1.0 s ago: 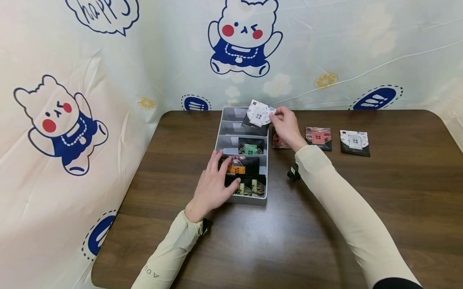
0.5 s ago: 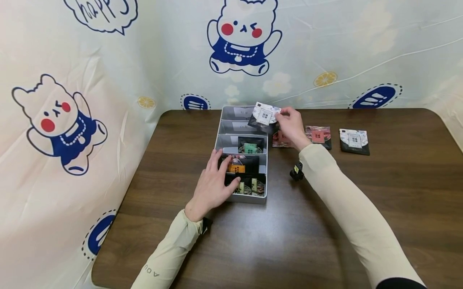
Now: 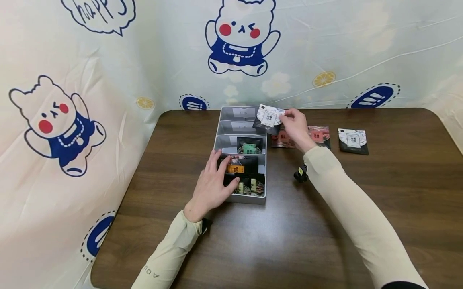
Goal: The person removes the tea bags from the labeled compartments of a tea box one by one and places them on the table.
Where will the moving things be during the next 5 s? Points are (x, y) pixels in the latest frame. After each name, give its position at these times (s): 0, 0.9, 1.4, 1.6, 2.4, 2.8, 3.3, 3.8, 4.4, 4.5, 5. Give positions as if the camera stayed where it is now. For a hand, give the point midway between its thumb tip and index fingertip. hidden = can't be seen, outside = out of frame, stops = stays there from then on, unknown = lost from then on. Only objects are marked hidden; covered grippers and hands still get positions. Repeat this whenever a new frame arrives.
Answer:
white and black tea bag: (268, 119) (285, 126) (288, 142) (289, 150) (287, 159) (285, 164) stops
right hand: (275, 115) (291, 121) (295, 136) (295, 144) (291, 153) (289, 157) (290, 157) (292, 156) (278, 145) (269, 142) (234, 144)

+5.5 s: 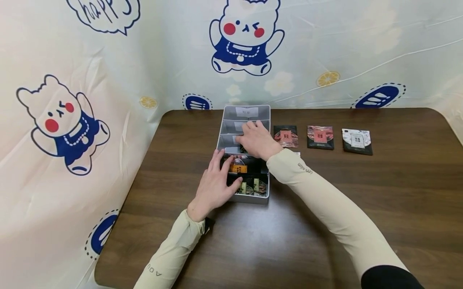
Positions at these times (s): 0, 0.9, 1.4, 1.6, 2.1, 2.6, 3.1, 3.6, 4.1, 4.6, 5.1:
green-label tea bag: (245, 149) (252, 135) (259, 132) (266, 135) (283, 138) (296, 145) (314, 154) (324, 161) (327, 166) stops
right hand: (233, 141) (249, 127) (261, 124) (267, 125) (283, 128) (298, 135) (317, 145) (325, 151) (329, 157) stops

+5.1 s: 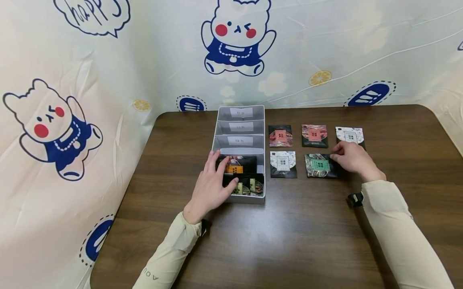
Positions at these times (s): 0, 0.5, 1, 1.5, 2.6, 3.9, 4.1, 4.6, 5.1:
orange-label tea bag: (237, 165) (237, 165) (237, 165) (236, 166) (237, 164) (255, 146) (258, 146) (274, 145) (290, 146)
right hand: (325, 153) (289, 146) (240, 163) (239, 166) (239, 166) (263, 138) (267, 137) (282, 136) (299, 135)

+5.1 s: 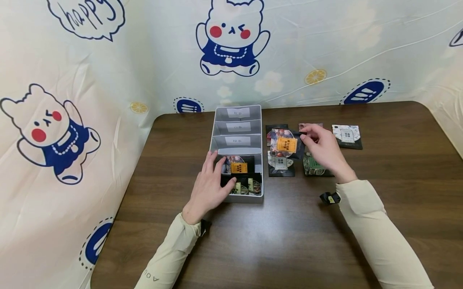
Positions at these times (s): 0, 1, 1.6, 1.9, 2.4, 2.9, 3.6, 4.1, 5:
orange-label tea bag: (287, 144) (330, 152) (353, 159) (359, 161) (359, 165) stops
right hand: (295, 134) (336, 137) (361, 144) (367, 147) (366, 152) (364, 155) (361, 152) (341, 146) (268, 148)

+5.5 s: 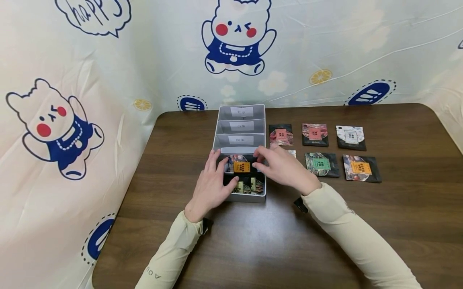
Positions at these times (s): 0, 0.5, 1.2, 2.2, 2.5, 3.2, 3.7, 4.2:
orange-label tea bag: (242, 165) (241, 165) (238, 165) (239, 166) (240, 165) (245, 161) (247, 151) (254, 148)
right hand: (248, 161) (244, 164) (244, 161) (243, 166) (244, 163) (248, 154) (255, 145) (261, 141)

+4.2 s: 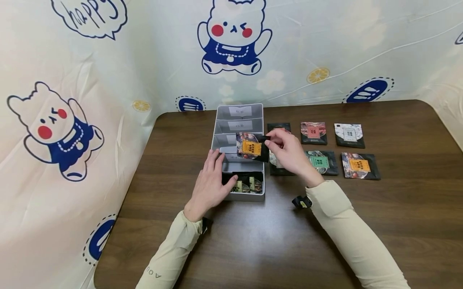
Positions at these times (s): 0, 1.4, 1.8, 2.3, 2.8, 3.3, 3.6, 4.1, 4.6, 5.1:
orange-label tea bag: (252, 148) (281, 150) (286, 158) (291, 168) (288, 177) (284, 190) stops
right hand: (259, 140) (289, 141) (295, 149) (297, 158) (294, 167) (289, 181) stops

